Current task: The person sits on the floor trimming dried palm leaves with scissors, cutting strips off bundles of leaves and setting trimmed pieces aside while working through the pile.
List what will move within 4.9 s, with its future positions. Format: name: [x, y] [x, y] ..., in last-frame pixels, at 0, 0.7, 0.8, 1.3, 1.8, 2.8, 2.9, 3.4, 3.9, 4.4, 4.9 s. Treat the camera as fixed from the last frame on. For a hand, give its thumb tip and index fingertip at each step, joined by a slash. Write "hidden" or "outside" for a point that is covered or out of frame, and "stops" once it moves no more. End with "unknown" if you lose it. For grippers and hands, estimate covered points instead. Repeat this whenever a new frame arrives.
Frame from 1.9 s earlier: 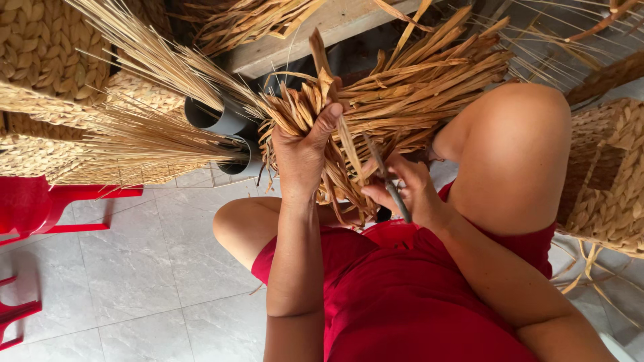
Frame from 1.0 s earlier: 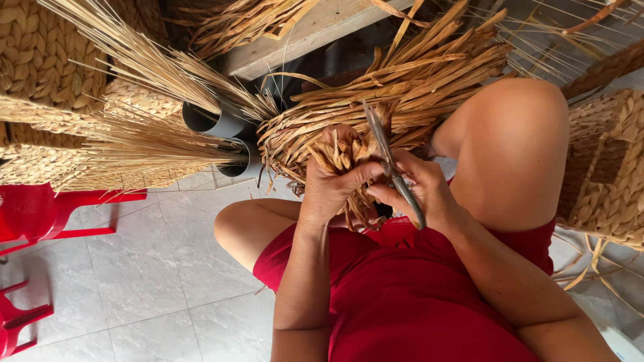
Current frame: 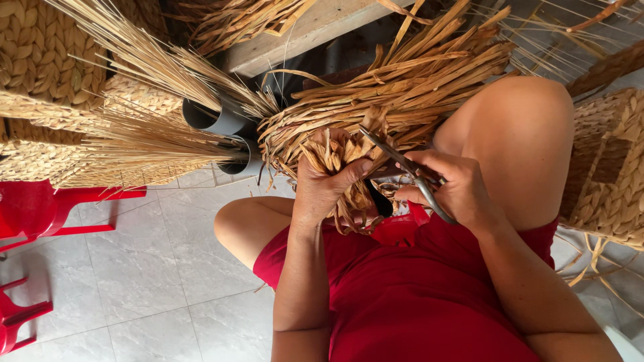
metal scissors: [409, 169] [465, 124] [467, 126] [489, 128] [463, 133] [399, 169] [403, 167] [401, 145] [339, 125] stops
bundle of dried palm leaves: [338, 163] [367, 172] [362, 172] [311, 178] [366, 169] [353, 172] [353, 172] [243, 177] [168, 197] [113, 212] [71, 268]
left hand: [370, 166]/[353, 144] [397, 173]/[383, 153] [391, 171]/[383, 152] [330, 162]/[324, 152] [395, 167]/[389, 156] [377, 155]/[371, 153] [377, 156]/[371, 150] [217, 151]/[211, 139] [104, 180]/[111, 165] outside/[8, 188] outside
right hand: [399, 193]/[404, 155] [419, 149]/[437, 116] [424, 149]/[442, 119] [445, 146]/[461, 121] [420, 159]/[432, 123] [381, 192]/[389, 158] [384, 190]/[391, 161] [383, 161]/[387, 135] [346, 144]/[339, 115] [347, 142]/[338, 112] [347, 140]/[339, 109]

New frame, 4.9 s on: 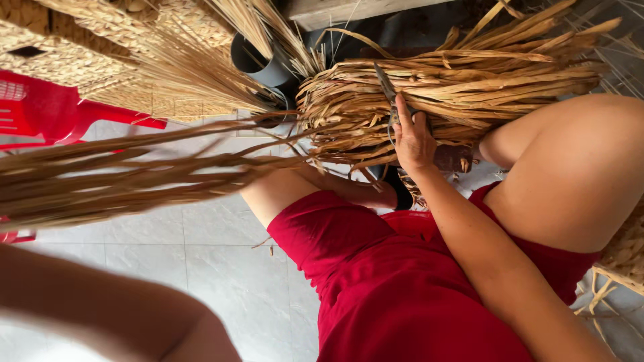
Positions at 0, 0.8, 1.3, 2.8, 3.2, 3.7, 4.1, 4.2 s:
metal scissors: [393, 103] [418, 87] [410, 92] stops
bundle of dried palm leaves: [101, 181] [27, 154] [106, 134] [74, 186] [99, 204] [257, 226] [293, 221] [283, 228]
left hand: outside/[2, 143] outside outside outside outside [159, 261]/[171, 249] [268, 245]/[247, 213] [339, 240]/[314, 180]
right hand: [394, 122]/[398, 87] [407, 109]/[415, 77] [320, 158]/[311, 117] [397, 145]/[388, 103] [235, 236]/[204, 150] [331, 216]/[341, 205] [333, 217]/[342, 205] [336, 211]/[343, 205]

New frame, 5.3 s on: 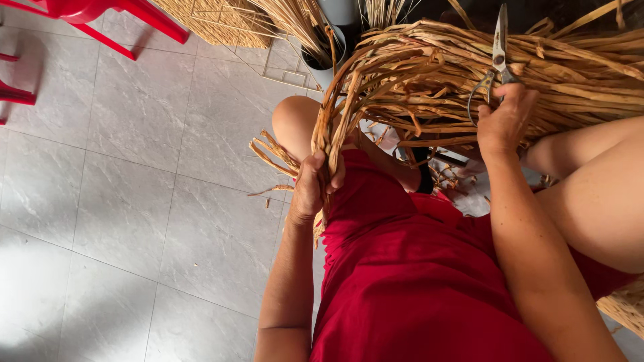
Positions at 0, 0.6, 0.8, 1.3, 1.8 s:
metal scissors: [499, 68] [456, 142] [419, 174] [420, 180] [429, 191]
bundle of dried palm leaves: [330, 141] [338, 141] [345, 143] [352, 145] [355, 152]
left hand: [317, 148]/[346, 157] [335, 146]/[348, 164] [344, 149]/[352, 164] [349, 153]/[357, 165] [364, 161]/[368, 165]
right hand: [482, 104]/[501, 89] [447, 176]/[464, 126] [416, 210]/[431, 160] [414, 218]/[431, 170] [424, 220]/[430, 179]

